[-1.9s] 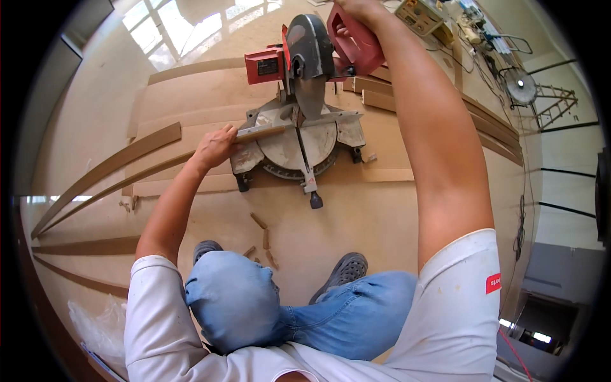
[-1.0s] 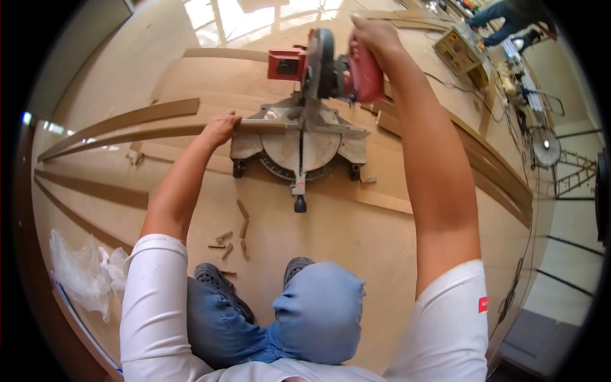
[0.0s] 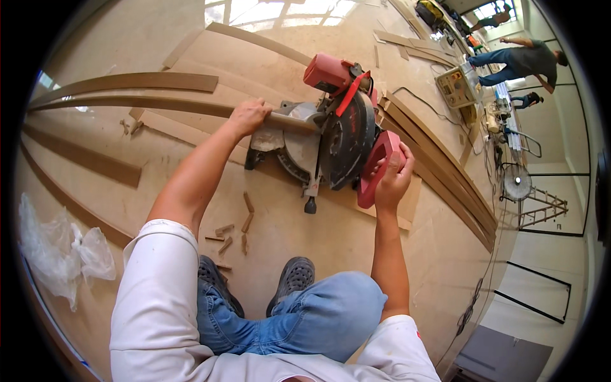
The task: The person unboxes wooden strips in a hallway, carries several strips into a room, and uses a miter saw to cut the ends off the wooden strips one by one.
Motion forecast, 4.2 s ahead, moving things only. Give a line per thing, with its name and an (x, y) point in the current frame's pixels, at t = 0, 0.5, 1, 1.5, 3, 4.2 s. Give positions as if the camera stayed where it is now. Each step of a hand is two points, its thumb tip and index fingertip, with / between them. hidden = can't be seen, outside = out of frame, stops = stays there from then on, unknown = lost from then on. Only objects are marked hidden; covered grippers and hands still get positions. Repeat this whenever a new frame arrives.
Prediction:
red and grey miter saw: (327, 129) (329, 130) (330, 131) (330, 132) (332, 120) (341, 128)
long brown wooden strip: (177, 103) (178, 103) (179, 102) (179, 104) (180, 103) (195, 100)
left hand: (261, 117)/(267, 115) (263, 120)/(265, 114) (263, 117)/(266, 114) (264, 113)/(268, 114) (266, 116)/(268, 113) (253, 117)/(254, 110)
right hand: (397, 152)/(398, 144) (396, 155)/(397, 147) (395, 156)/(396, 148) (394, 156)/(396, 148) (421, 60)/(413, 74) (406, 54)/(403, 67)

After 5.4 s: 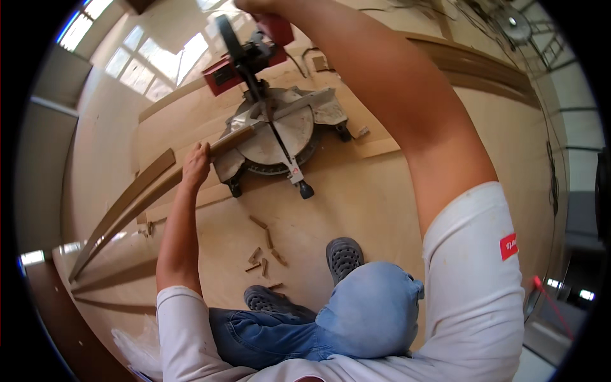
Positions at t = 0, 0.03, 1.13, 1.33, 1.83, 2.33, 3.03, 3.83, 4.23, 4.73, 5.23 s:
red and grey miter saw: (265, 103) (249, 110) (243, 109) (243, 108) (240, 108) (244, 104) (247, 108) (265, 103) (261, 107) (238, 105) (245, 111)
long brown wooden strip: (153, 193) (143, 205) (150, 197) (150, 198) (152, 197) (155, 194) (149, 269) (133, 266) (137, 273) (130, 295) (150, 311)
left hand: (211, 156)/(207, 150) (205, 161)/(201, 155) (213, 157)/(208, 153) (214, 157)/(208, 153) (216, 158)/(209, 154) (216, 153)/(211, 151) (202, 259)/(192, 241) (177, 269)/(166, 252) (173, 271)/(170, 261) (176, 290)/(171, 281) (210, 313)/(205, 306)
right hand: (241, 13)/(251, 12) (234, 11)/(240, 12) outside outside outside/(269, 1) outside outside outside/(280, 6) outside/(279, 5) outside/(263, 3) outside

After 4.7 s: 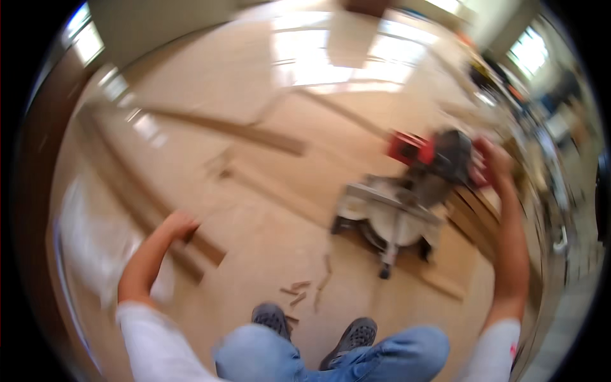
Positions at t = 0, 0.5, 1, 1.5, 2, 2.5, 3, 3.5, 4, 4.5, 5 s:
long brown wooden strip: (143, 196) (145, 228) hidden hidden hidden hidden hidden hidden hidden hidden hidden
bundle of long wooden strips: (134, 210) (134, 210) (169, 229) (238, 252) (322, 310) (364, 317) (389, 305) (487, 294) (440, 366) (418, 329) (410, 312)
small wooden offcut: (435, 264) (435, 264) (435, 264) (435, 264) (435, 264) (435, 264) (431, 256) (454, 241) (452, 251) (451, 244) (446, 247)
left hand: (190, 240)/(193, 230) (199, 287)/(202, 278) (193, 284)/(198, 278) (229, 288)/(238, 280) (269, 321)/(278, 309) (275, 330)/(289, 308) (285, 338)/(290, 326) (338, 345)/(352, 326) (329, 342)/(342, 329) (296, 331)/(302, 324) (293, 333)/(303, 323)
right hand: (481, 141)/(477, 147) (493, 143)/(488, 154) (486, 139)/(481, 151) (482, 134)/(480, 147) (478, 130)/(482, 136) (462, 228)/(463, 229) (422, 259)/(423, 252) (446, 238)/(446, 241) (449, 249)/(448, 250) (450, 246)/(449, 247) (444, 248)/(441, 245)

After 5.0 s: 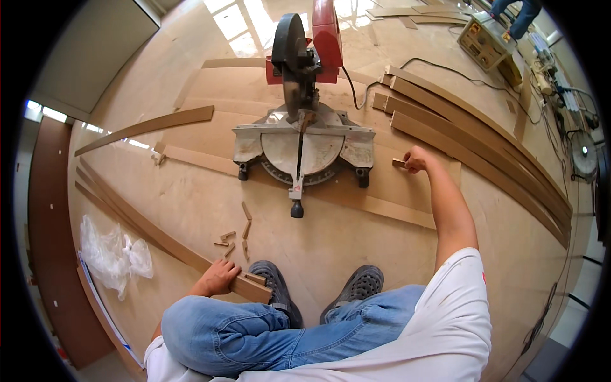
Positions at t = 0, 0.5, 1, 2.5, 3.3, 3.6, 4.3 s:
right hand: (408, 167)/(404, 164) (408, 141)/(410, 146) (352, 118)/(352, 116) (307, 123)/(301, 113) (323, 116)/(321, 113) (336, 128)/(335, 125) (300, 151)/(300, 150)

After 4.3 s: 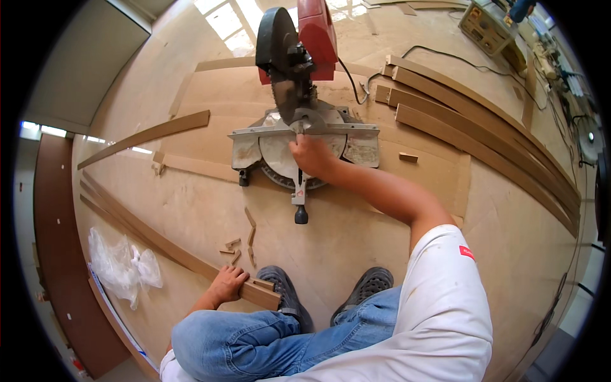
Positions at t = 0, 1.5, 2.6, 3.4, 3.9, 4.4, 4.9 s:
bundle of long wooden strips: (164, 245) (283, 270) (248, 170) (228, 181) (237, 190) (267, 192) (354, 179)
left hand: (241, 288)/(248, 277) (260, 276)/(265, 264) (275, 281)/(277, 269) (173, 187)/(189, 182) (186, 190)/(195, 187) (187, 201)/(196, 194) (198, 201)/(208, 198)
right hand: (301, 153)/(301, 152) (269, 238)/(278, 239) (365, 177)/(371, 156) (428, 174)/(430, 159) (432, 173)/(433, 163) (414, 174)/(414, 160) (361, 190)/(360, 177)

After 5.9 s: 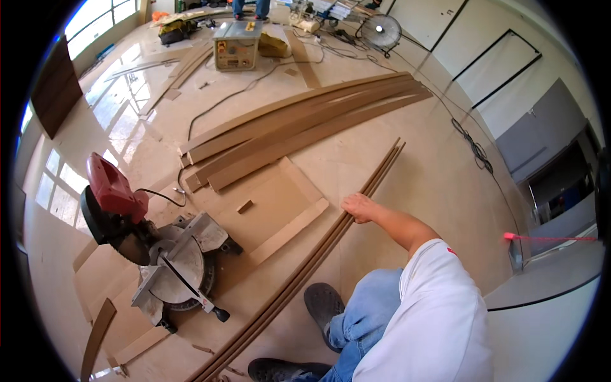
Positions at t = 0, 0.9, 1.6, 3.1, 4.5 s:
bundle of long wooden strips: (313, 260) (237, 283) (249, 231) (266, 213) (248, 225)
left hand: (171, 370)/(174, 361) (254, 322)/(245, 310) (241, 313)/(233, 323) (212, 329)/(210, 334) (153, 297)/(152, 285)
right hand: (355, 215)/(348, 210) (298, 234)/(289, 231) (331, 172)/(326, 168) (333, 179)/(326, 167) (276, 219)/(268, 201)

